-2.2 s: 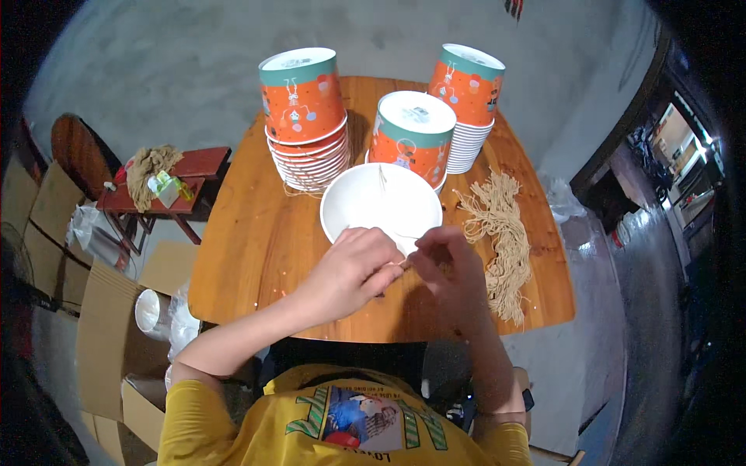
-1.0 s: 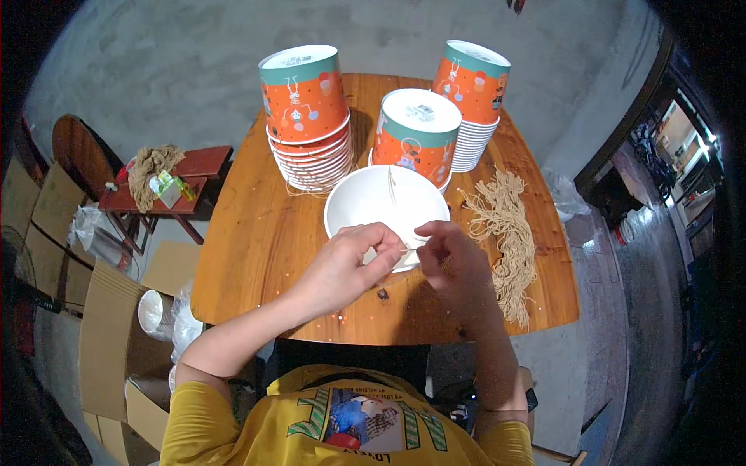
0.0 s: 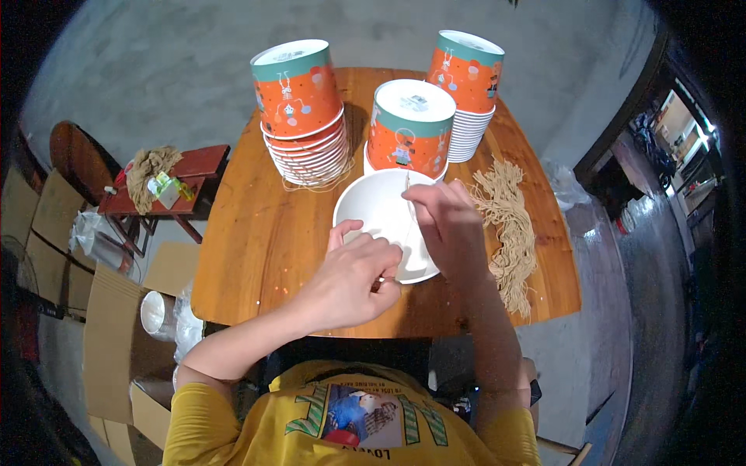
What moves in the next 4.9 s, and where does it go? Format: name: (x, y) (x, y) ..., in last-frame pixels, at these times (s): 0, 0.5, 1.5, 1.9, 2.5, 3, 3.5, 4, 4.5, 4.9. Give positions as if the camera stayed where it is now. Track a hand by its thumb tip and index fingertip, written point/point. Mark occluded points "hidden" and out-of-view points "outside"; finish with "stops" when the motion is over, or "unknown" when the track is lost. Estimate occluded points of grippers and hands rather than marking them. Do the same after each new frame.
orange and teal paper bucket: (388, 221) (386, 226) (225, 172) (268, 49) (288, 66) stops
orange and teal paper bucket: (410, 127) (410, 127) (410, 127) (410, 127) (402, 132) (389, 122) (391, 113) (401, 80) (527, 154) (343, 200)
orange and teal paper bucket: hidden hidden hidden hidden hidden hidden hidden (388, 154) (391, 118) (208, 175)
piece of tan twine: (409, 207) (400, 225) hidden hidden hidden hidden hidden hidden hidden hidden
left hand: (387, 278)/(381, 274) (386, 289)/(391, 277) (214, 127)/(235, 116) (206, 196)/(217, 184) (329, 210)/(340, 206) (377, 199)/(378, 182) (383, 201)/(381, 179) (379, 161)/(376, 154) (273, 124)/(279, 101) (124, 202)/(122, 172)
right hand: (421, 204)/(414, 196) (406, 218)/(403, 213) (352, 155)/(352, 170) (342, 79)/(332, 90) (403, 125)/(418, 87) (407, 105)/(412, 105) (404, 105)/(414, 104) (445, 83)/(454, 85) (538, 205)/(541, 194) (397, 217)/(381, 212)

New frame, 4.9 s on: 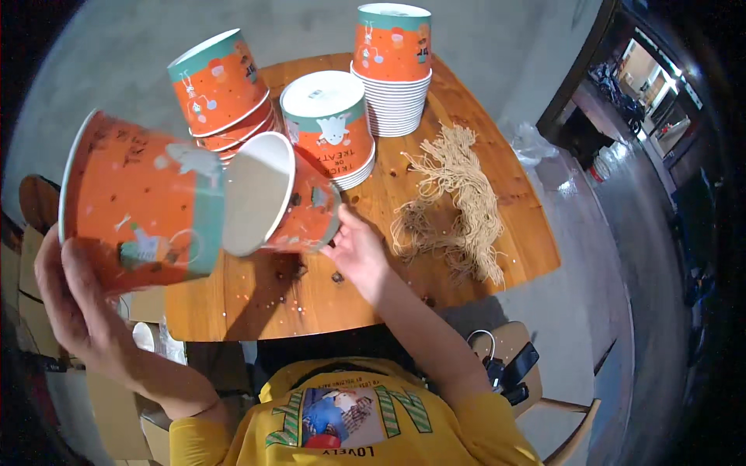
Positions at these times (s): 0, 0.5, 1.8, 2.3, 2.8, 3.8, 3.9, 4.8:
orange and teal paper bucket: (282, 198) (263, 190) stops
orange and teal paper bucket: (142, 204) (143, 260) (191, 259) stops
piece of tan twine: hidden hidden (482, 200) (457, 194) (431, 183) (368, 214) stops
left hand: (72, 249)/(67, 222) (120, 292)/(110, 279) (208, 298)/(205, 285) (211, 297)/(200, 276) (412, 180)/(421, 184) (354, 252)/(355, 240) (343, 251)/(345, 241) (324, 250)/(327, 224)
right hand: (343, 204)/(327, 202) (416, 216)/(423, 205) (469, 156)/(471, 159) (465, 162)/(466, 168) (421, 92)/(419, 95) (374, 237)/(370, 238) (366, 236)/(366, 243) (340, 241)/(343, 245)

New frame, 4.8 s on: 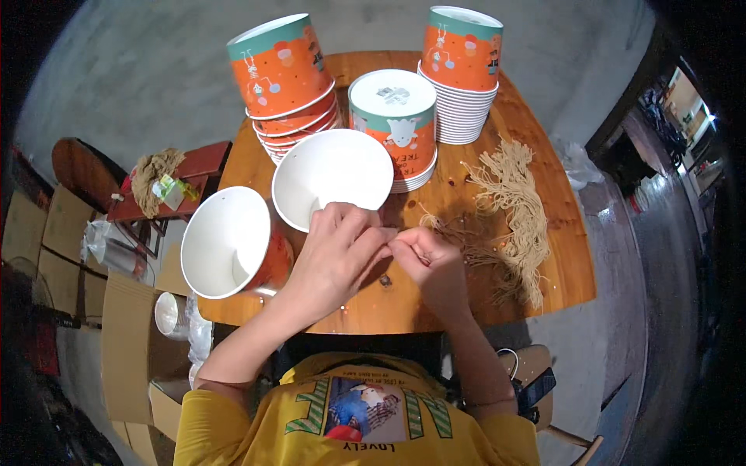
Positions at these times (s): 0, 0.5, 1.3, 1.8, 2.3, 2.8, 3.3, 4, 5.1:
orange and teal paper bucket: (333, 186) (333, 186) (337, 185) (335, 186) (334, 186) (337, 193) (345, 215) (353, 213) (352, 212)
piece of tan twine: (427, 223) (430, 224) (440, 228) (439, 227) (389, 211) (394, 194) (413, 211) (429, 226) (412, 220)
left hand: (380, 253)/(389, 228) (364, 265)/(370, 253) (364, 225)/(370, 204) (367, 211)/(372, 199) (373, 187)/(367, 188) (391, 218)/(391, 192) (401, 220)/(402, 215) (417, 224)/(418, 226) (407, 232)/(411, 209)
right hand: (396, 246)/(398, 250) (382, 257)/(382, 258) (384, 219)/(391, 216) (382, 216)/(390, 213) (392, 209)/(398, 202) (393, 198)/(395, 207) (422, 216)/(420, 207) (435, 198)/(433, 192) (424, 229)/(426, 222)

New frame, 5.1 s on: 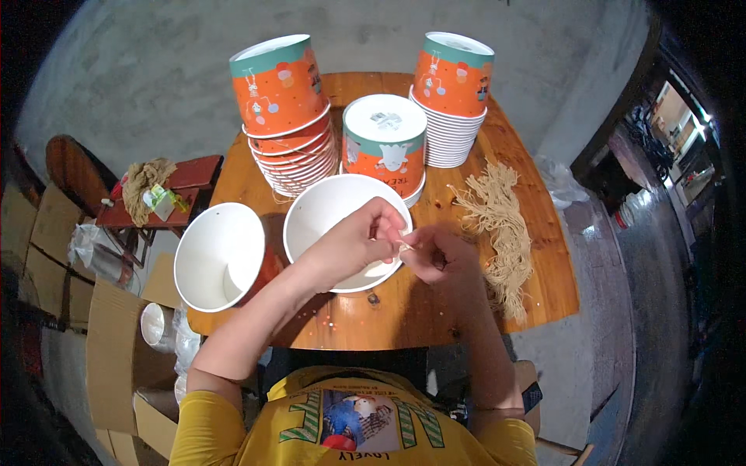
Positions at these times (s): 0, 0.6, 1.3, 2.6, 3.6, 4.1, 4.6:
piece of tan twine: (403, 242) (408, 244) (412, 244) (413, 258) (418, 258) (420, 267) (412, 271)
left hand: (399, 253)/(403, 232) (397, 245)/(395, 238) (407, 252)/(407, 230) (411, 253)/(408, 228) (404, 255)/(398, 252) (404, 252)/(396, 248) (403, 260)/(391, 250)
right hand: (415, 250)/(417, 245) (412, 251)/(420, 245) (415, 248)/(423, 242) (417, 254)/(422, 245) (424, 263)/(429, 255) (421, 269)/(428, 265) (433, 282)/(433, 271)

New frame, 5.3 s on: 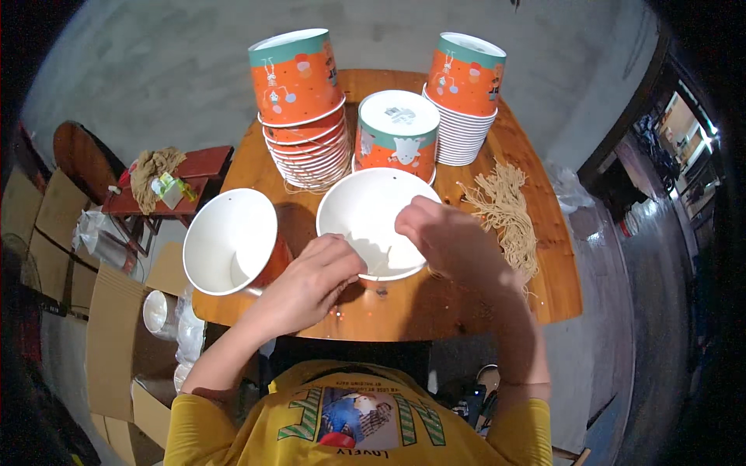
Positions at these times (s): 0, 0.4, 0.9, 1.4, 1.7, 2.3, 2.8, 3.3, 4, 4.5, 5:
orange and teal paper bucket: (379, 224) (378, 227) (381, 224) (380, 223) (372, 231) (374, 219) (374, 219) (374, 219) (361, 218) (365, 220) (358, 221)
piece of tan twine: (387, 254) (377, 238) (380, 237) (372, 226) (415, 193) (425, 199) (425, 205) (432, 206) (409, 206) (413, 211) (417, 223)
left hand: (353, 281)/(358, 272) (376, 261)/(362, 259) (370, 292)/(370, 273) (354, 285)/(362, 271) (315, 247)/(322, 232) (417, 275)/(417, 274) (434, 250)/(430, 242) (420, 268)/(411, 247) (376, 255)/(391, 222) (385, 262)/(401, 224) (406, 239)/(400, 237)
right hand: (407, 233)/(409, 230) (390, 228)/(392, 223) (395, 217)/(400, 218) (390, 208)/(390, 206) (497, 167)/(483, 165) (476, 183)/(461, 176) (461, 220)/(453, 208) (455, 240)/(457, 241) (416, 239)/(423, 232) (417, 241)/(422, 234) (420, 245)/(424, 241)

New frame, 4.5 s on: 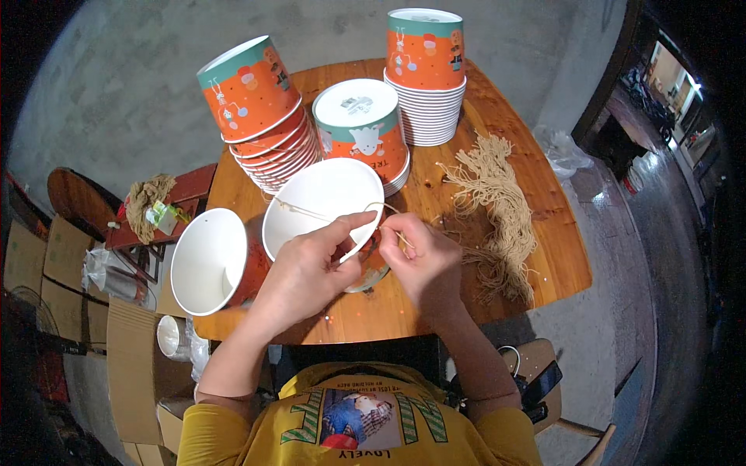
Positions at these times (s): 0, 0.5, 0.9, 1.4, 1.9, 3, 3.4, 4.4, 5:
orange and teal paper bucket: (329, 221) (326, 222) (324, 223) (324, 223) (324, 222) (336, 224) (341, 224) (349, 220) (364, 224)
piece of tan twine: (378, 204) (387, 215) (386, 210) (368, 206) (388, 212) (398, 219) (400, 223) (417, 217) (424, 234)
left hand: (354, 263)/(366, 220) (377, 234)/(372, 232) (363, 222)/(354, 219) (370, 225)/(372, 208) (377, 216)/(377, 212) (388, 229)/(392, 226) (402, 229)/(398, 231) (404, 229)/(410, 226) (422, 248)/(421, 235)
right hand: (387, 234)/(391, 226) (394, 238)/(398, 232) (403, 232)/(403, 225) (376, 219)/(376, 222) (402, 222)/(403, 214) (416, 249)/(411, 229) (409, 219)/(402, 211) (424, 237)/(430, 226) (426, 235)/(427, 236)

